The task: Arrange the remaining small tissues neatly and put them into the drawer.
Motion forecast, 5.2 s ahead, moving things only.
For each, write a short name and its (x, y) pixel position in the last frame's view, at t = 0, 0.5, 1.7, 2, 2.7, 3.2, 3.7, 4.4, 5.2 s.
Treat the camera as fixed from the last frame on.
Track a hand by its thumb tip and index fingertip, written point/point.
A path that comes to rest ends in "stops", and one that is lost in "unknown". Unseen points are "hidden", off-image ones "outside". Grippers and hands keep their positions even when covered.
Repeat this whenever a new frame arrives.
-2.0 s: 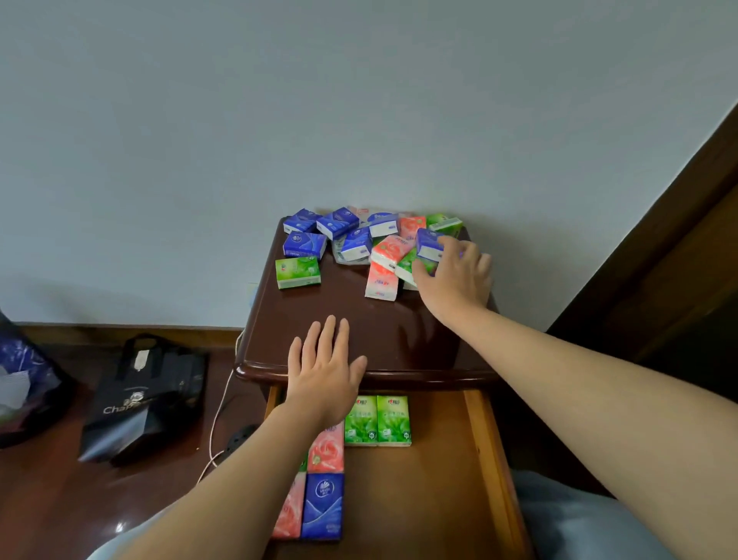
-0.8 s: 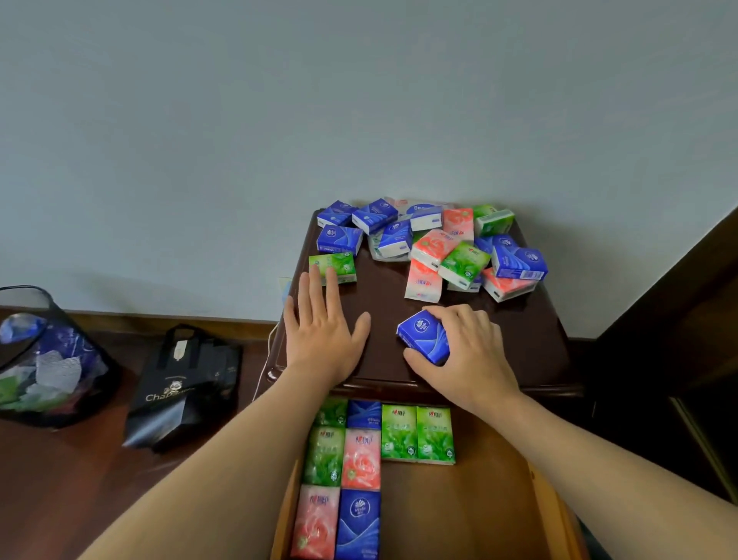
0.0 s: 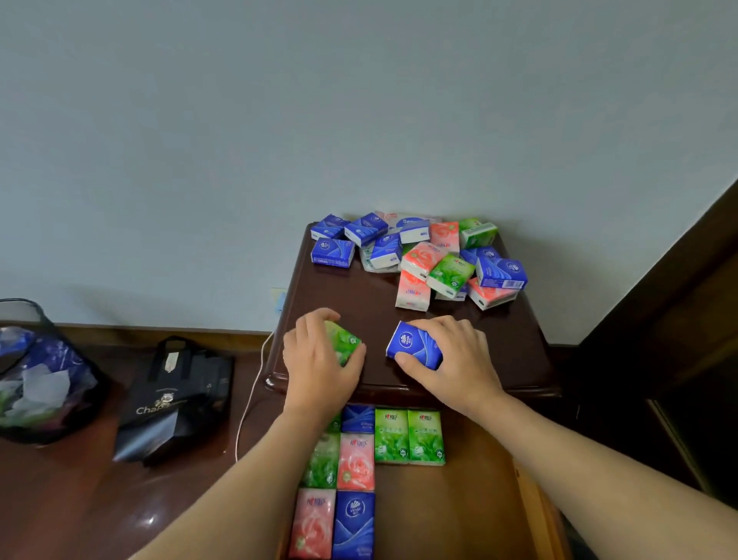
blue tissue pack: (414, 345) (424, 486) (393, 495) (396, 495) (396, 495) (396, 495) (396, 492) (392, 443) (396, 428)
green tissue pack: (340, 342) (349, 493) (331, 509) (333, 510) (446, 509) (433, 497) (422, 516) (416, 459) (426, 438)
green tissue pack: (391, 435) (391, 435) (391, 435) (391, 435) (391, 435) (391, 435) (391, 431) (389, 406) (392, 403)
green tissue pack: (426, 438) (426, 438) (426, 438) (426, 438) (426, 438) (426, 438) (426, 432) (417, 407) (422, 404)
left hand: (358, 349)/(334, 323) (390, 506)/(344, 450) (321, 490)/(310, 462) (315, 486)/(312, 460) (386, 518)/(383, 479) (386, 538)/(385, 486) (386, 538)/(374, 474) (385, 539)/(374, 470) (388, 537)/(372, 461)
right hand: (398, 355)/(411, 328) (415, 463)/(419, 467) (401, 486)/(414, 486) (422, 465)/(427, 470) (451, 524)/(459, 507) (435, 503)/(452, 496) (395, 529)/(385, 448) (387, 478)/(390, 405) (406, 461)/(443, 435)

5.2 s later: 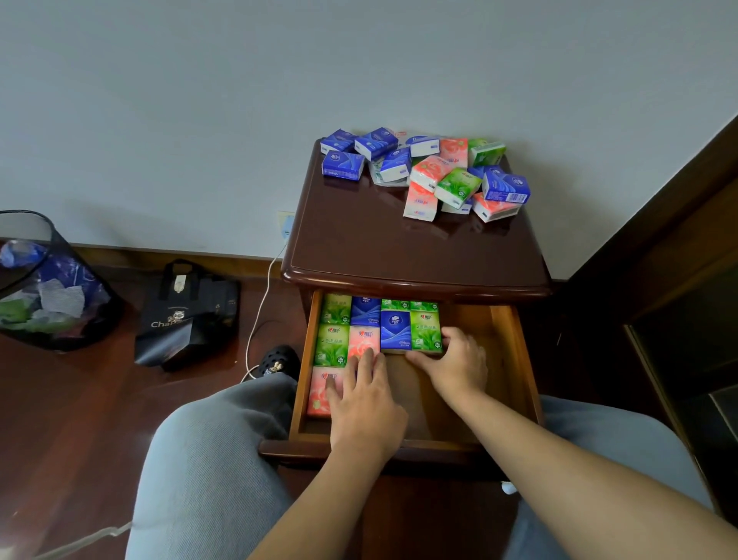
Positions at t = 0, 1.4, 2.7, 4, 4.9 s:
blue tissue pack: (506, 187) (510, 182) (503, 230) (400, 358) (395, 351)
green tissue pack: (458, 187) (458, 187) (471, 178) (349, 360) (349, 359)
left hand: (391, 400)/(378, 346) (434, 257)/(403, 229) (452, 209)/(465, 179) (362, 359)/(336, 343) (356, 356)/(337, 343)
right hand: (407, 351)/(440, 333) (493, 191)/(527, 180) (470, 245)/(513, 207) (397, 359)/(411, 354) (413, 342)/(417, 338)

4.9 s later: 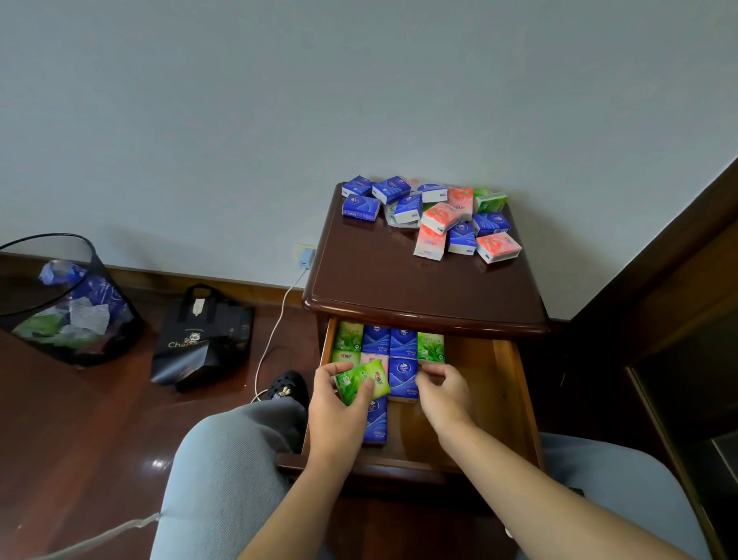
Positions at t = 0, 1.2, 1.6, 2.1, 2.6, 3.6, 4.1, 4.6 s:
green tissue pack: (362, 381) (444, 387) (438, 388) (432, 379) stops
left hand: (368, 379)/(351, 366) (384, 428)/(367, 393) (395, 412)/(382, 381) (407, 423)/(412, 391) (411, 404)/(417, 378) (447, 312)/(416, 278) (451, 225)/(431, 197) (446, 241)/(428, 209)
right hand: (419, 370)/(423, 366) (428, 395)/(443, 380) (425, 405)/(452, 376) (425, 400)/(451, 359) (430, 397)/(455, 370) (483, 262)/(517, 239) (478, 269)/(516, 246) (471, 259)/(513, 240)

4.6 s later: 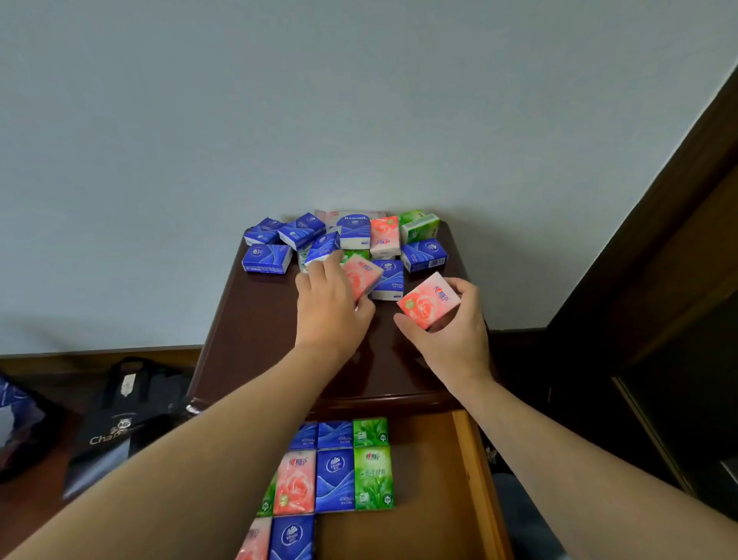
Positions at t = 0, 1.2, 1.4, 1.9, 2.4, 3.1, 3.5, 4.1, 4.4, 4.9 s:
pink tissue pack: (429, 300) outside outside stops
pink tissue pack: (362, 276) (242, 545) (239, 543) (239, 551) (308, 546) (382, 542) (379, 541) (382, 549) stops
left hand: (363, 294)/(336, 257) (252, 531)/(233, 515) (245, 530)/(228, 512) (233, 530)/(230, 516) (280, 537)/(276, 492) outside/(323, 530) outside/(324, 525) (314, 438)/(309, 442) (311, 381)/(289, 343) (354, 339)/(331, 288)
right hand: (394, 316)/(443, 283) (333, 549)/(350, 540) (332, 540)/(354, 534) (339, 527)/(355, 537) (296, 537)/(315, 506) (380, 550)/(403, 515) (377, 545)/(395, 499) (390, 414)/(400, 451) (370, 365)/(386, 332) (386, 318)/(402, 286)

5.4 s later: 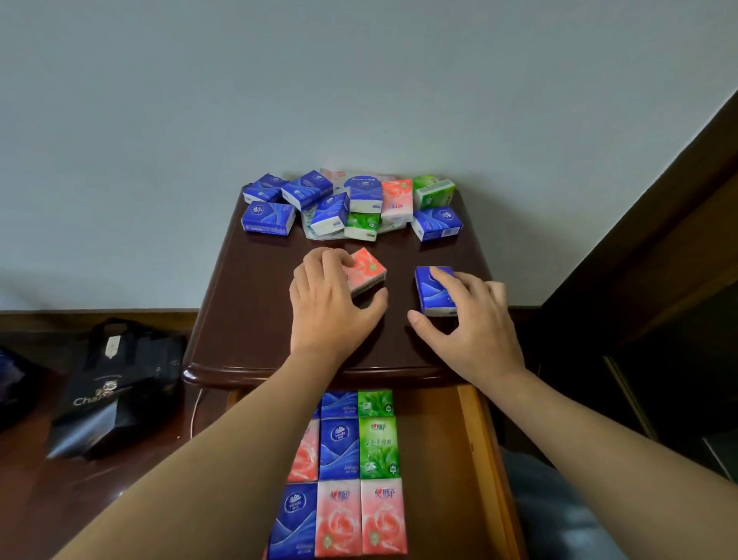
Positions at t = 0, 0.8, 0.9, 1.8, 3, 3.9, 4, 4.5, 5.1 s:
pink tissue pack: (364, 270) (333, 463) (325, 483) (340, 486) (444, 498) (448, 420) stops
blue tissue pack: (435, 290) (465, 464) (460, 484) (416, 410) (413, 418) stops
left hand: (380, 291)/(348, 262) (367, 479)/(327, 435) (364, 500)/(323, 461) (348, 477)/(331, 446) (440, 482)/(417, 455) (407, 466)/(428, 419) (408, 467)/(429, 420) (428, 447)/(424, 430) (313, 374)/(306, 333)
right hand: (416, 312)/(440, 269) (432, 438)/(470, 419) (438, 452)/(461, 439) (427, 404)/(434, 398) outside/(431, 437) (442, 443)/(446, 383) (441, 442)/(445, 381) (451, 420)/(464, 420) (374, 352)/(387, 317)

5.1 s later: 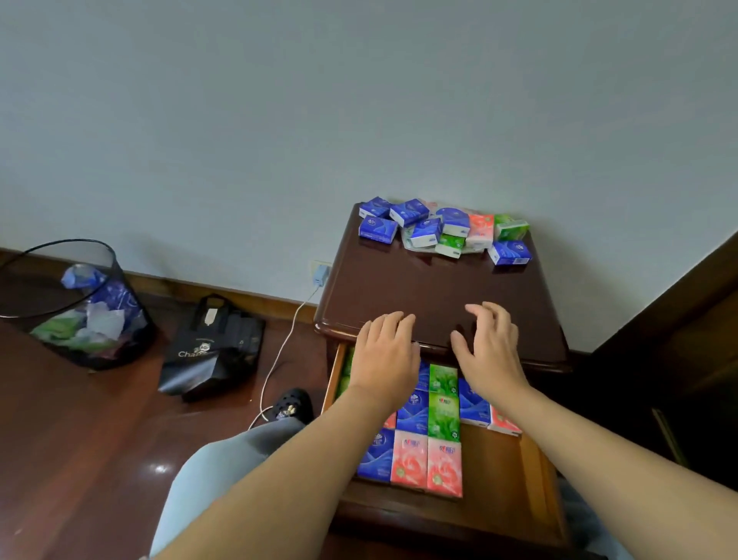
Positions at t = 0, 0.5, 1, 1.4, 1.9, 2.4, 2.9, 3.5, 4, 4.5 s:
blue tissue pack: (377, 230) (377, 230) (377, 230) (382, 238) (380, 292) (416, 392) (424, 439) (424, 442) stops
blue tissue pack: (424, 232) (424, 232) (424, 232) (422, 237) (437, 277) (487, 371) (499, 457) (473, 448) (472, 444) (478, 446)
left hand: (414, 339)/(410, 311) (407, 282)/(382, 249) (392, 252)/(383, 219) (392, 249)/(377, 240) (395, 307)/(367, 276) (421, 426)/(412, 374) (449, 473)/(428, 414) (444, 459)/(431, 413) (445, 458)/(430, 414) (434, 435)/(430, 416)
right hand: (457, 335)/(468, 313) (436, 278)/(445, 243) (414, 252)/(435, 231) (412, 254)/(432, 248) (437, 303)/(448, 279) (475, 399)/(492, 359) (488, 438)/(487, 444) (483, 440)/(487, 444) (480, 441)/(490, 445) (469, 450)/(491, 416)

